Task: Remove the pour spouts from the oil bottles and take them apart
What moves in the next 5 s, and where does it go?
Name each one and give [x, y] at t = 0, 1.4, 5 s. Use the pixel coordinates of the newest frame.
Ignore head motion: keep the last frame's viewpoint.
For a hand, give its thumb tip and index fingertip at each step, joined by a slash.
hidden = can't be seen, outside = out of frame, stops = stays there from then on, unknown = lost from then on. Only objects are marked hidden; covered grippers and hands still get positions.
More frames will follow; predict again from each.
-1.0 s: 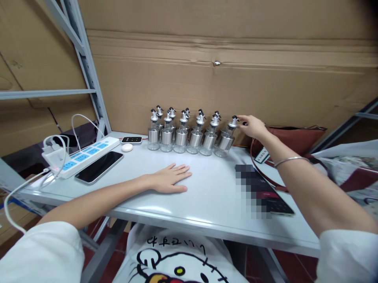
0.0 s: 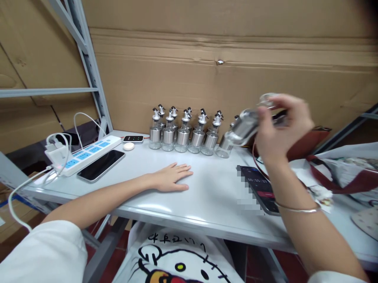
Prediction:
glass oil bottle with steel sleeve: [243, 128] [193, 172] [226, 135]
silver and black pour spout: [270, 108] [214, 140] [231, 116]
left hand: [189, 189]/[193, 172] [191, 190]/[192, 158] [152, 121]/[141, 115]
right hand: [261, 110]/[266, 102] [222, 136]/[220, 133] [228, 125]/[249, 114]

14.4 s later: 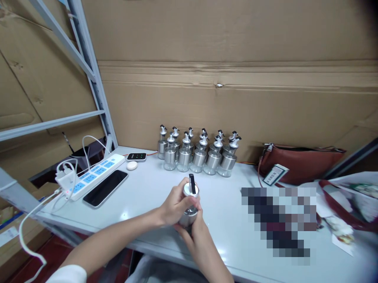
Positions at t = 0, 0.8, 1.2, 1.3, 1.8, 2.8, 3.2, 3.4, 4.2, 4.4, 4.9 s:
glass oil bottle with steel sleeve: [188, 215] [184, 211] [169, 189] [162, 179] [157, 159] [158, 156] stops
silver and black pour spout: [191, 188] [185, 185] [166, 163] [157, 152] [154, 138] [184, 177] [186, 185] stops
left hand: [195, 199]/[196, 193] [191, 197]/[191, 183] [171, 166]/[169, 162] [164, 155]/[161, 152] [160, 139]/[155, 135] [185, 180]/[179, 180] [187, 187]/[180, 188] [190, 189]/[181, 190] [182, 188]/[187, 184] [183, 187]/[187, 184] [187, 188]/[188, 186]
right hand: [179, 223]/[188, 197] [178, 220]/[182, 200] [176, 227]/[179, 203] [176, 229]/[178, 205] [175, 230]/[174, 208] [194, 187]/[195, 181] [189, 191]/[196, 184] [189, 190]/[195, 183] [205, 181]/[202, 180] [208, 180]/[203, 177] [204, 181]/[204, 183]

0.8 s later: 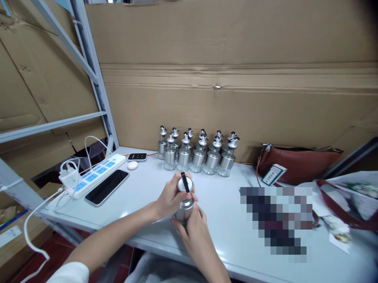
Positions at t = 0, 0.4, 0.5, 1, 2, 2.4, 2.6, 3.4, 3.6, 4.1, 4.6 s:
glass oil bottle with steel sleeve: [184, 209] [168, 188] [162, 179] [157, 159] [158, 155] stops
silver and black pour spout: [185, 184] [166, 163] [157, 152] [155, 139] [184, 177] [186, 185] [188, 184] [184, 184] [184, 184] [185, 184] [183, 180]
left hand: [189, 194]/[189, 181] [171, 165]/[169, 161] [164, 155]/[160, 152] [160, 139]/[156, 136] [184, 179]/[179, 180] [187, 186]/[180, 187] [189, 188]/[181, 189] [182, 187]/[186, 183] [183, 186]/[187, 183] [186, 187]/[187, 185] [183, 182]/[186, 180]
right hand: [177, 218]/[182, 199] [176, 225]/[178, 201] [175, 227]/[177, 203] [175, 228]/[174, 206] [192, 185]/[193, 180] [188, 190]/[195, 183] [188, 188]/[194, 182] [204, 180]/[201, 179] [207, 179]/[202, 176] [204, 180]/[203, 183] [207, 183]/[201, 186]

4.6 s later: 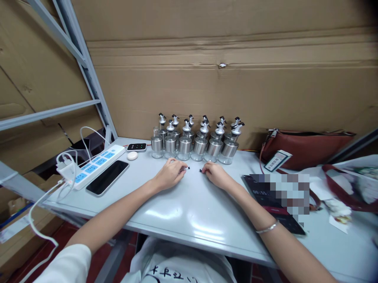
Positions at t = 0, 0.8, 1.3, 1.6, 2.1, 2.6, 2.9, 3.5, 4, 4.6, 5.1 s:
tiny black spout cap: [189, 167] [191, 172] [193, 173] [193, 180] [198, 178] [198, 183] [199, 184] [200, 182] hidden hidden hidden
left hand: [184, 171]/[186, 169] [188, 175]/[189, 175] [186, 174]/[185, 174] [185, 171]/[185, 170] [185, 171]/[187, 170] [186, 172]/[185, 171] [185, 171]/[185, 170] [186, 172]/[185, 171] [186, 170]/[180, 175] [185, 167]/[176, 174] [187, 173]/[182, 173]
right hand: [208, 171]/[202, 174] [191, 172]/[192, 179] [192, 175]/[193, 178] [195, 181]/[191, 182] [196, 182]/[197, 179] [198, 187]/[198, 183] [203, 185]/[200, 184] [196, 176]/[192, 172] [189, 168]/[194, 173] [186, 172]/[197, 172] [191, 164]/[195, 172]

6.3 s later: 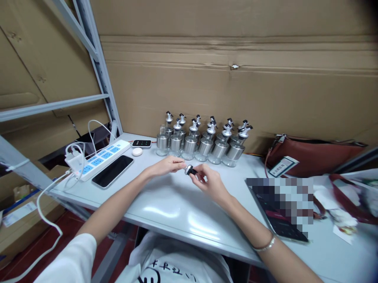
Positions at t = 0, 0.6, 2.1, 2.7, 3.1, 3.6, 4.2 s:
silver and black pour spout: [188, 169] [189, 169] [182, 159] [183, 163] stops
round black spout stopper: [192, 171] [192, 172] [177, 186] stops
glass oil bottle with steel sleeve and spout: [175, 145] [175, 145] [175, 145] [175, 145] [175, 145] [177, 144] [177, 160]
left hand: [188, 164]/[177, 169] [188, 166]/[181, 171] [181, 161]/[182, 156] [180, 162]/[185, 162] [178, 148]/[177, 140] [181, 131]/[175, 120] [181, 150]/[183, 137]
right hand: [191, 175]/[196, 173] [192, 169]/[197, 173] [214, 182]/[202, 184] [216, 184]/[204, 188] [216, 177]/[204, 178] [211, 170]/[204, 171] [210, 166]/[203, 168]

